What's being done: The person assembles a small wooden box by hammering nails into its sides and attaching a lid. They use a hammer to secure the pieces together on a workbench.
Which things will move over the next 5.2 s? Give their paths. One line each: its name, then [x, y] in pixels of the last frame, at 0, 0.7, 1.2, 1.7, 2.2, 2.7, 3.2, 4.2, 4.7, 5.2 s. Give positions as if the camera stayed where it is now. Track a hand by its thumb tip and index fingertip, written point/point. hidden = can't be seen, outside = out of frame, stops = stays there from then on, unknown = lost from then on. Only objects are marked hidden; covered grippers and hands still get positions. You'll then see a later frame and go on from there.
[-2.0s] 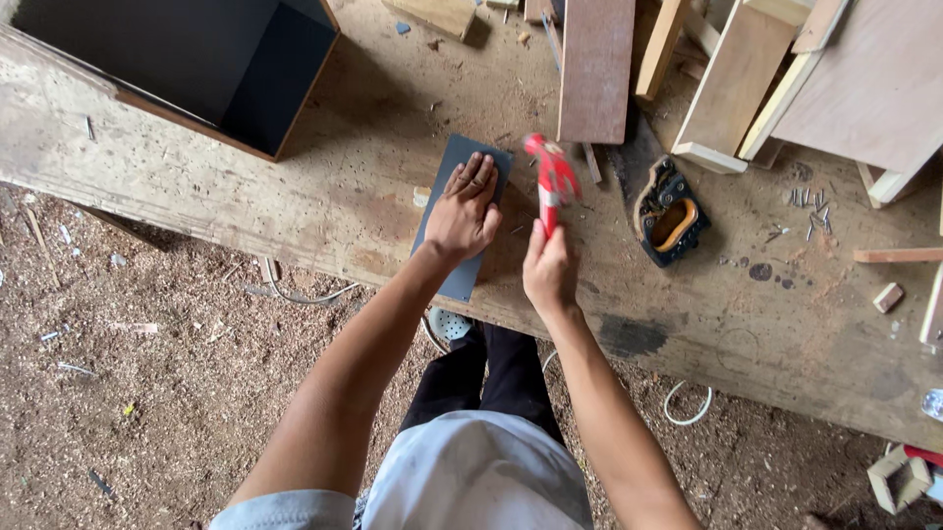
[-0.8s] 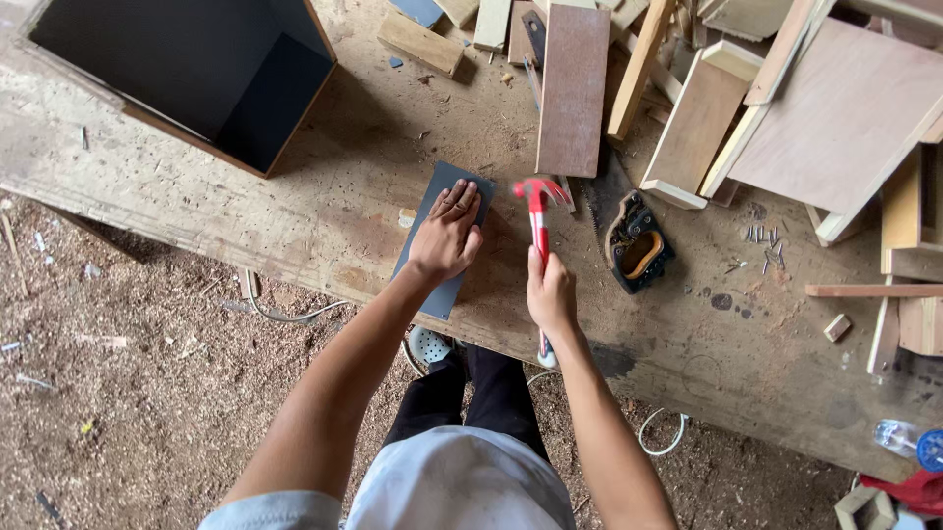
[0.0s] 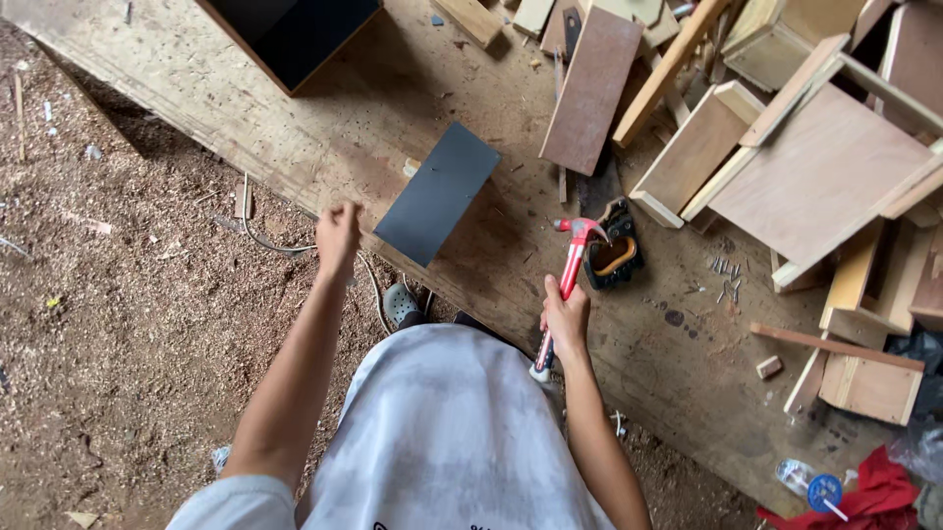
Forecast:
red claw hammer: [570, 272] [517, 151] [555, 205] [544, 224] [543, 238] [524, 196] [496, 165] [498, 159] [465, 158] [461, 159]
small wooden box with dark gray panel: [438, 194] [440, 195] [444, 197] [456, 206] [454, 210] [449, 214] [444, 207] [448, 209] [458, 215] [458, 213]
left hand: [352, 198]/[355, 204] [367, 202]/[384, 213] [379, 215]/[387, 216] [418, 191]/[408, 189] [456, 171]/[411, 171] [461, 169]/[411, 171] [457, 163]/[412, 168] [449, 175]/[413, 153] [450, 172]/[433, 162] [451, 169]/[437, 163]
right hand: [549, 276]/[553, 292] [498, 178]/[515, 176] [521, 212]/[532, 214] [519, 234]/[527, 241] [522, 249]/[524, 256] [518, 210]/[525, 228] [500, 184]/[506, 199] [499, 181]/[508, 192] [470, 179]/[483, 184] [475, 183]/[487, 193]

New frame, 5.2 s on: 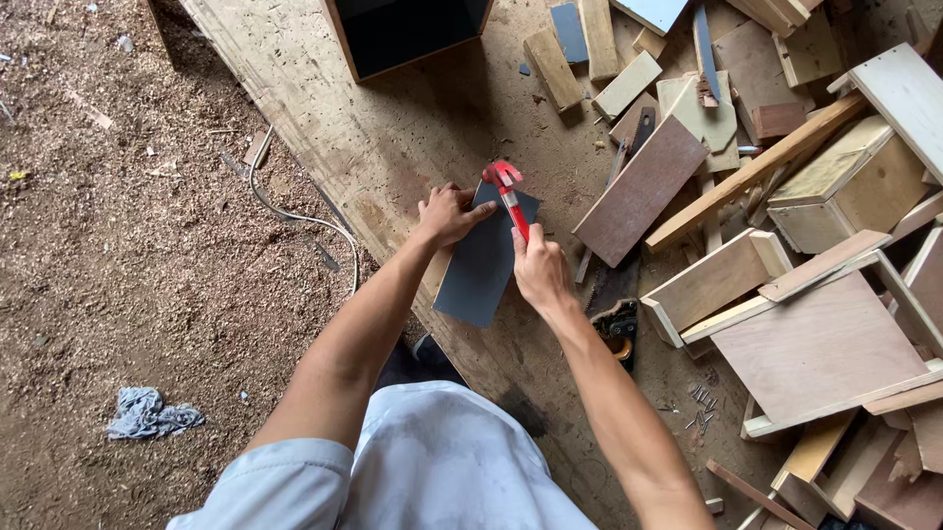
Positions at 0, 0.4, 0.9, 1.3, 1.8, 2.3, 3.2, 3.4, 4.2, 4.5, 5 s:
red claw hammer: [513, 209] [529, 213] [514, 211] [515, 205] [568, 222] [567, 215] [592, 212] [620, 226] [590, 308] [563, 327] [526, 317]
small wooden box with dark gray panel: [485, 255] [483, 253] [486, 255] [487, 256] [484, 252] [486, 247] [508, 275] [526, 281] [519, 253] [506, 253] [479, 243]
left hand: [495, 211]/[481, 198] [494, 211]/[482, 196] [494, 211]/[481, 198] [494, 210]/[482, 201] [494, 208]/[479, 201] [497, 189]/[482, 181] [426, 222]/[446, 241] [416, 229]/[437, 242] [460, 246]/[458, 248] [470, 216]/[464, 203] [447, 194]/[442, 183]
right hand: [517, 237]/[522, 249] [524, 233]/[526, 246] [518, 237]/[524, 249] [516, 227]/[521, 239] [559, 247]/[561, 256] [534, 230]/[553, 237] [557, 216]/[573, 221] [584, 234]/[600, 239] [587, 280]/[588, 284] [535, 307]/[545, 321] [493, 304]/[508, 314]

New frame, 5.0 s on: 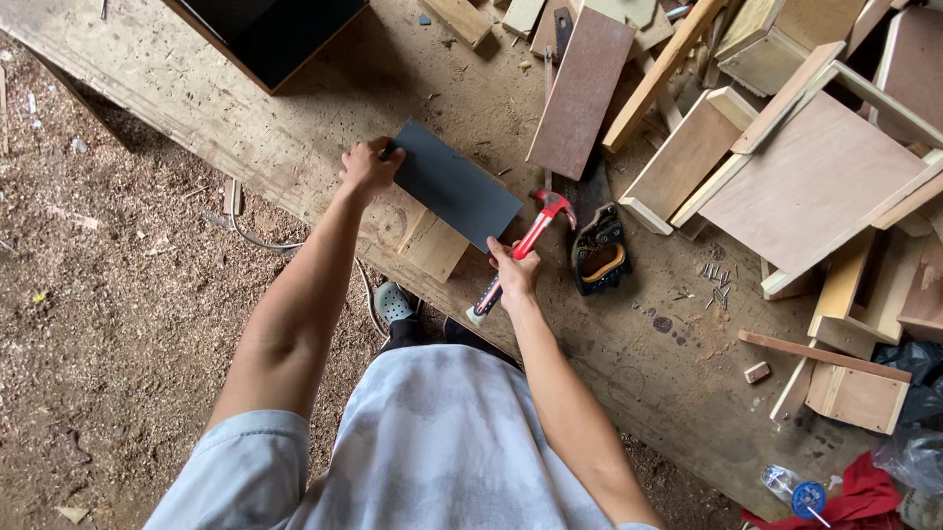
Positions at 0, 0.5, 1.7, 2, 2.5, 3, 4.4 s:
red claw hammer: [529, 240] [524, 230] [465, 173] [475, 171] [467, 168] [468, 178] [487, 181]
small wooden box with dark gray panel: [454, 187] [443, 187] [422, 190] [427, 189] [422, 188] [423, 196] [428, 196]
left hand: [403, 152]/[395, 145] [440, 235]/[434, 210] [456, 245]/[444, 204] [451, 228]/[448, 191] stops
right hand: [492, 240]/[511, 245] [486, 238]/[507, 245] [472, 195]/[483, 202] [482, 193]/[490, 204] [478, 196]/[486, 207] [477, 199]/[483, 209] [484, 193]/[493, 205]

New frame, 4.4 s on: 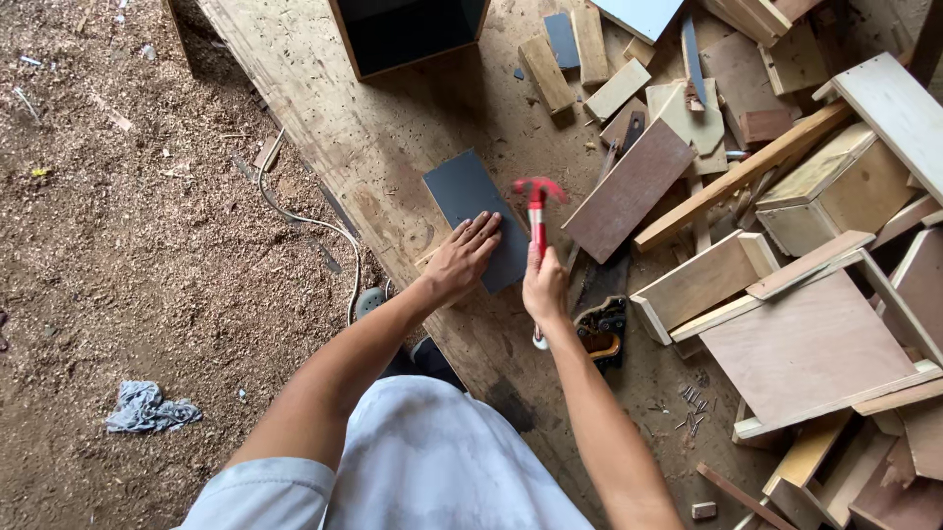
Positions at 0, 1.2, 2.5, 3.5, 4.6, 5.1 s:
small wooden box with dark gray panel: [479, 219] [478, 212] [477, 202] [471, 195] [474, 195] [477, 201]
flat light wooden board: [463, 253] [468, 251] [459, 246] [447, 220] [449, 220] [454, 228]
left hand: [488, 258]/[497, 228] [511, 262]/[497, 228] [506, 263]/[495, 226] [487, 264]/[484, 217] stops
right hand: [531, 238]/[532, 253] [549, 252]/[556, 266] [542, 247]/[548, 258] [551, 240]/[561, 255] [542, 235]/[547, 249] [552, 235]/[559, 255]

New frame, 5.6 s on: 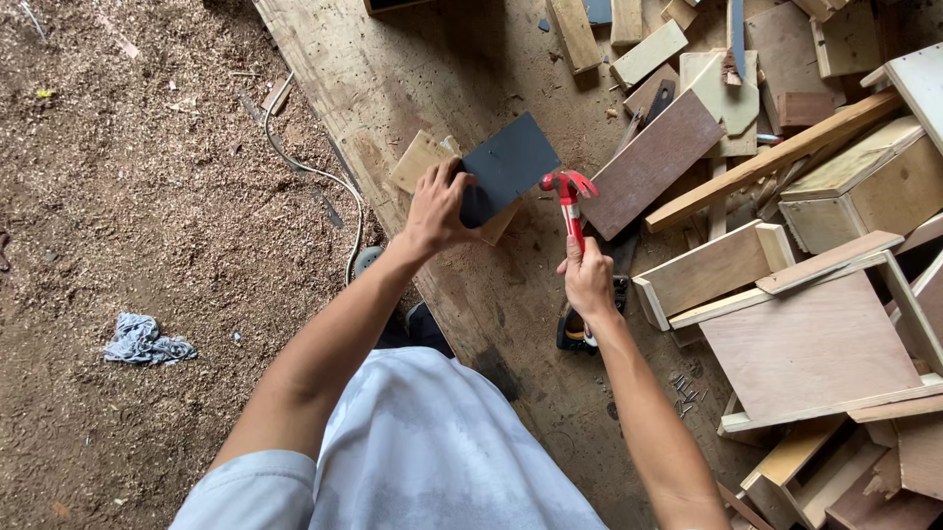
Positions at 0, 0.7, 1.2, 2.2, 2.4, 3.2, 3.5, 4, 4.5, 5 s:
red claw hammer: [572, 219] [528, 246] [536, 237] [565, 219] [559, 219] [558, 204] [557, 212] [547, 201] [568, 227] [556, 229]
small wooden box with dark gray panel: [497, 172] [503, 175] [499, 174] [496, 174] [496, 169] [484, 169] [484, 165] [477, 158] [498, 174] [509, 179]
left hand: [480, 237]/[469, 177] [472, 236]/[472, 184] [472, 236]/[473, 183] [474, 240]/[473, 181] [487, 214]/[477, 177] [468, 219]/[446, 183] [464, 215]/[459, 180] [453, 209]/[468, 158] [500, 210]/[485, 170] [496, 203]/[504, 123]
right hand: [570, 238]/[569, 253] [532, 257]/[548, 250] [538, 254]/[554, 259] [556, 235]/[564, 251] [552, 235]/[555, 248] [549, 216]/[550, 228] [548, 220]/[552, 235] [544, 220]/[546, 237] [565, 229]/[550, 247] [558, 224]/[539, 237]

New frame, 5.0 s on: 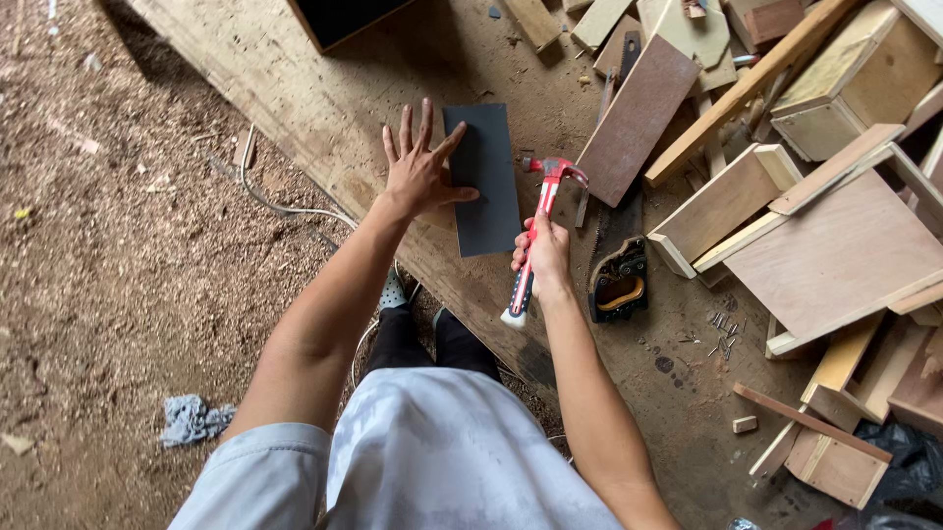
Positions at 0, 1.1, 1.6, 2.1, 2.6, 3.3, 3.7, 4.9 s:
red claw hammer: [542, 213] [502, 205] [496, 212] [504, 216] [503, 193] [520, 185] [539, 193] [514, 235]
small wooden box with dark gray panel: [482, 178] [470, 188] [467, 187] [470, 191] [469, 189] [467, 195] [473, 197] [465, 189]
flat light wooden board: [442, 191] [442, 191] [442, 191] [442, 191] [442, 191] [442, 191] [442, 191] [418, 204]
left hand: [476, 205]/[461, 124] [467, 210]/[453, 135] [464, 210]/[454, 137] [463, 211]/[452, 138] [463, 207]/[452, 137] [462, 211]/[451, 140] [466, 214]/[454, 142] [446, 212]/[439, 166]
right hand: [543, 208]/[528, 226] [502, 210]/[484, 222] [498, 215]/[479, 227] [493, 211]/[477, 223] [499, 215]/[502, 229] [510, 205]/[508, 223] [525, 209]/[529, 230] [498, 243]/[497, 258]

